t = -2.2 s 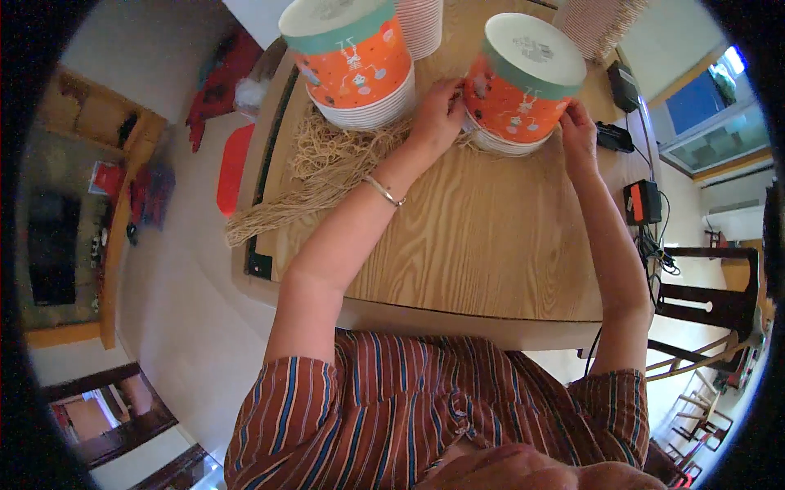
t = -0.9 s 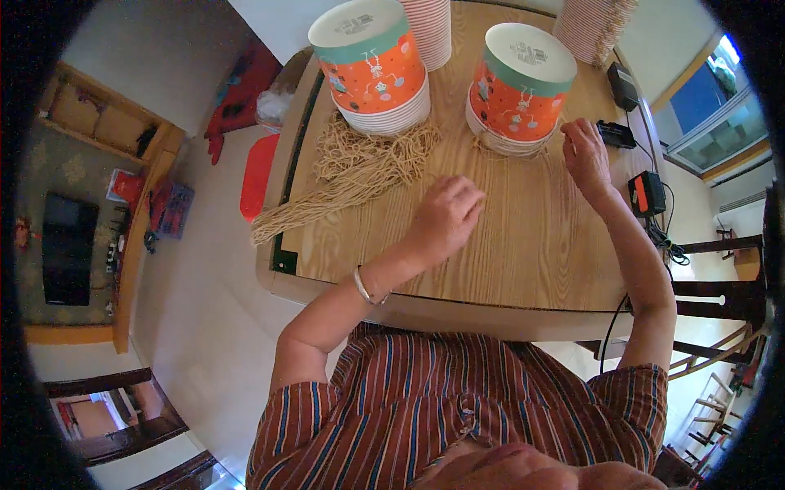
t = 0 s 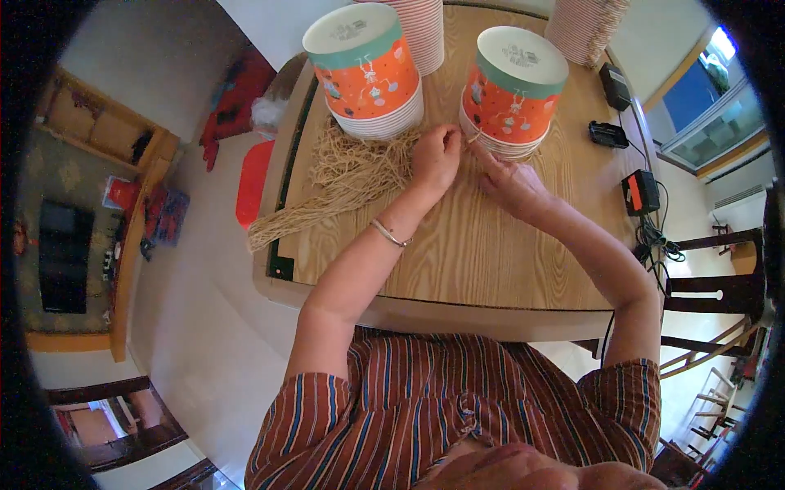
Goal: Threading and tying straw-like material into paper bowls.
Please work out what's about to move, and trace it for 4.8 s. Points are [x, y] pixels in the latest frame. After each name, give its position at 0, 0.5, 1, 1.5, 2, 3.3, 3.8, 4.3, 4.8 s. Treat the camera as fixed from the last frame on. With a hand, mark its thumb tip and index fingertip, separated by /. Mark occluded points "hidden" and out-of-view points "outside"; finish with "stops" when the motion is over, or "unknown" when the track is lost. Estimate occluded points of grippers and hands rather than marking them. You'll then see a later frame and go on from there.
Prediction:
orange paper bowl with green band: [361, 62] [361, 62] [361, 62] [361, 62] [376, 63] [358, 99] [480, 231] [516, 221] [488, 248]
left hand: [457, 133]/[456, 135] [471, 134]/[465, 132] [459, 148]/[455, 145] [371, 38]/outside [388, 43]/[337, 2] [226, 93]/[291, 42] [395, 183]/[451, 189] [343, 222]/[344, 216] [335, 215]/[330, 208]
right hand: [488, 172]/[475, 138] [488, 196]/[481, 183] [495, 209]/[489, 197] [461, 167]/[447, 142] [432, 182]/[417, 152] [496, 128]/[499, 89] [514, 169]/[506, 145] [546, 181]/[534, 159] [527, 220]/[525, 200]

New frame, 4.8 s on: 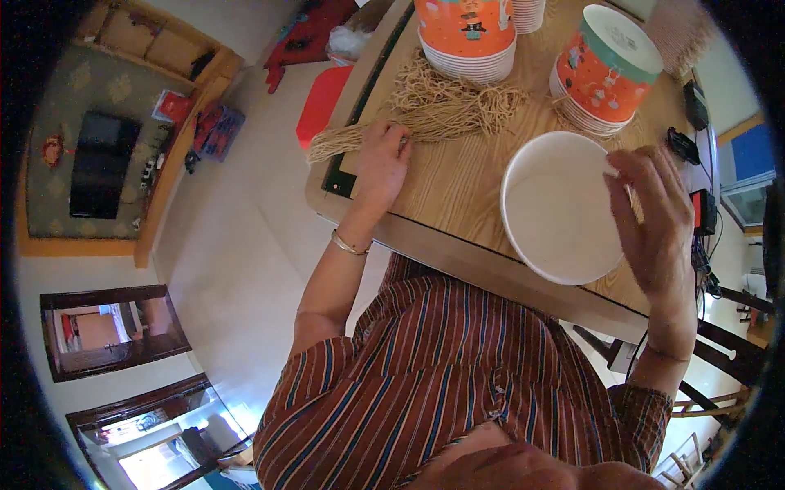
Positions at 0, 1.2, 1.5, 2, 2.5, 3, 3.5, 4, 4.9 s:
single tan twine strand: hidden hidden hidden hidden hidden [452, 218] [449, 215] [457, 278] [550, 166]
left hand: [407, 143]/[404, 135] [411, 143]/[404, 138] [412, 143]/[404, 138] [407, 150]/[402, 145] [409, 158]/[403, 156] [439, 233]/[435, 226] [425, 227]/[430, 211] [458, 286]/[478, 252] [528, 170]/[542, 156]
right hand: [615, 183]/[620, 161] [473, 299]/[465, 286] [458, 278]/[454, 268] [458, 269]/[456, 261] [451, 267]/[455, 258] [470, 209]/[453, 206] [458, 227]/[444, 237] [474, 295]/[467, 294] [672, 142]/[670, 134]

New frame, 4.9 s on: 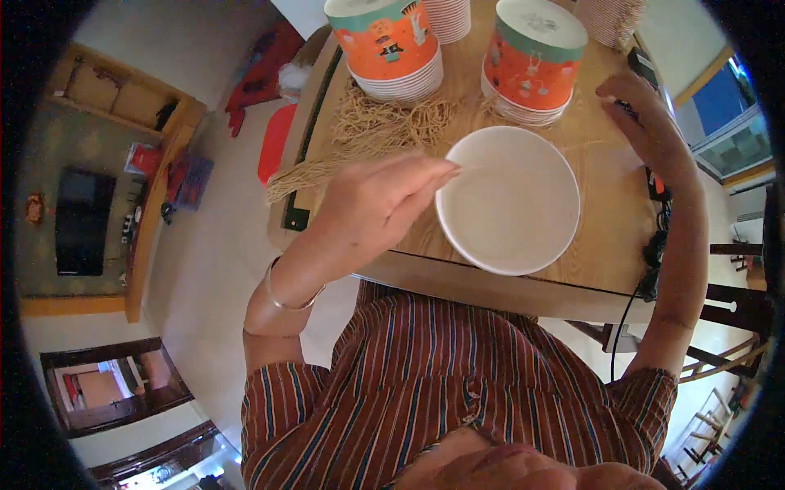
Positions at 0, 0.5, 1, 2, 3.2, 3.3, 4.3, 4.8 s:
single tan twine strand: [460, 173] [478, 171] [473, 170] [476, 172] [475, 170] [475, 170] [478, 167] [488, 163]
left hand: [438, 182]/[451, 165] [457, 180]/[462, 167] [453, 174]/[455, 161] [461, 161]/[460, 185] [461, 175]/[462, 169] [459, 174]/[462, 169] [456, 178]/[459, 174] [421, 165]/[427, 161]
right hand: [605, 113]/[603, 105] [479, 190]/[477, 158] [488, 182]/[493, 180] [491, 183]/[489, 179] [487, 178]/[489, 187] [488, 177]/[491, 179] [476, 184]/[475, 193] [468, 195]/[468, 205]

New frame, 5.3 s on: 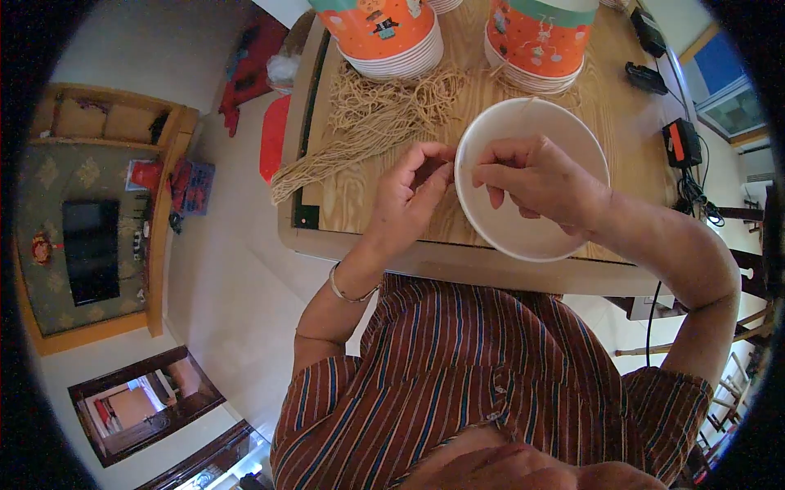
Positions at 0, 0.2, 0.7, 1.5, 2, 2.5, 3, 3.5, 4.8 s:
single tan twine strand: [493, 149] [494, 146] [494, 145] [489, 146] [488, 146] [487, 148] [496, 136] [491, 134] [499, 166]
left hand: [448, 169]/[453, 157] [446, 168]/[451, 156] [448, 169]/[450, 156] [447, 177]/[450, 159] [448, 176]/[452, 164] [449, 177]/[449, 164] [437, 162]/[439, 148] [449, 165]/[452, 152] [483, 187]/[481, 166]
right hand: [480, 178]/[482, 191] [478, 175]/[480, 188] [474, 176]/[478, 187] [471, 176]/[471, 189] [468, 176]/[470, 188] [470, 181]/[471, 188] [475, 173]/[475, 187] [499, 144]/[483, 166] [526, 134]/[502, 157]

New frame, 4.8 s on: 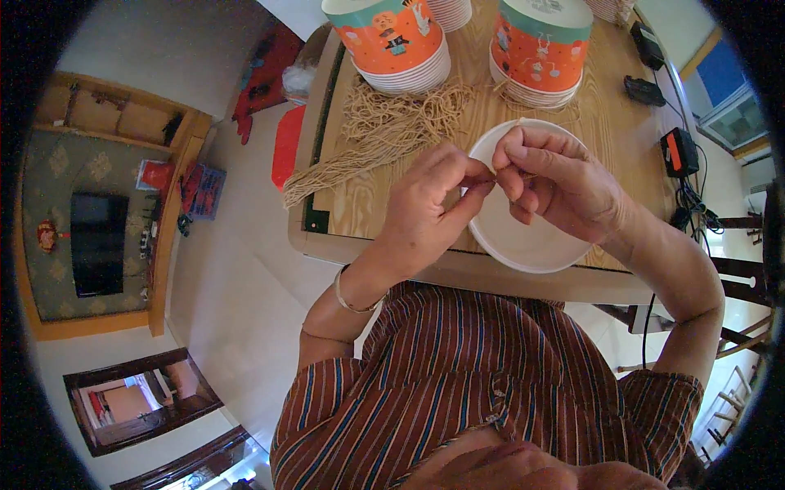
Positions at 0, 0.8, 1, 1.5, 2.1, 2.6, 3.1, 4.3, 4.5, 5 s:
single tan twine strand: [498, 171] [491, 180] [488, 179] [485, 170] [489, 158] [486, 167] [483, 177] [500, 166] [500, 169] [494, 188]
left hand: [484, 192]/[482, 172] [475, 191]/[474, 183] [474, 189]/[473, 181] [469, 185]/[467, 177] [477, 177]/[478, 173] [472, 165]/[467, 166] [485, 174]/[473, 179] [488, 170]/[488, 162] [488, 171]/[488, 163] [446, 168]/[450, 162]
right hand: [522, 141]/[501, 162] [493, 195]/[495, 196] [494, 194]/[494, 198] [513, 155]/[499, 174] [511, 161]/[511, 182] [515, 195]/[503, 185] [511, 214]/[494, 196] [521, 190]/[515, 164] [521, 189]/[515, 166] [505, 190]/[507, 193]

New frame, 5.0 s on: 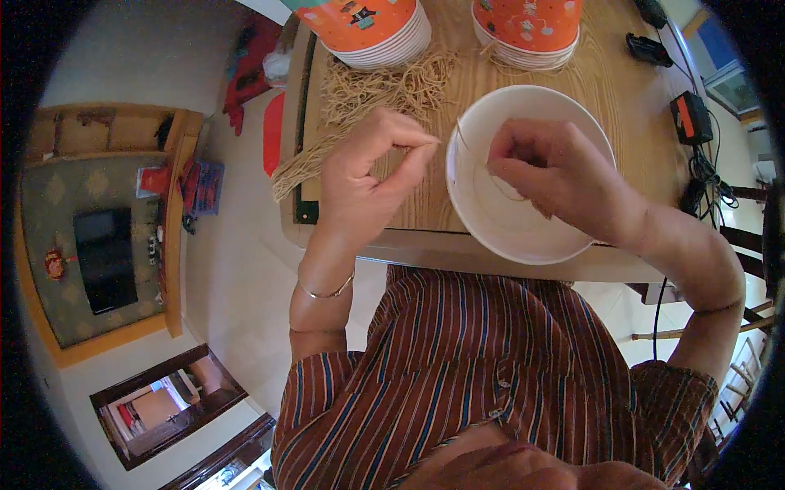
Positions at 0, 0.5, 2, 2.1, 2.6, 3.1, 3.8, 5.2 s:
orange paper bowl with green band: [531, 175] [532, 176] [533, 176] [533, 176] [534, 176] [531, 175] [530, 167] [544, 148]
single tan twine strand: [485, 168] [471, 163] [467, 161] [467, 161] [466, 161] [462, 162] [459, 154] [484, 170]
left hand: [427, 150]/[430, 143] [442, 190]/[442, 168] [448, 192]/[446, 169] [449, 191]/[445, 170] [446, 190]/[444, 176] [434, 181]/[434, 174] [443, 164]/[440, 149] [473, 208]/[505, 193]
right hand: [498, 170]/[500, 173] [478, 188]/[483, 196] [473, 186]/[476, 194] [472, 190]/[473, 195] [468, 190]/[470, 196] [466, 193]/[470, 199] [476, 185]/[473, 177] [481, 156]/[498, 177]

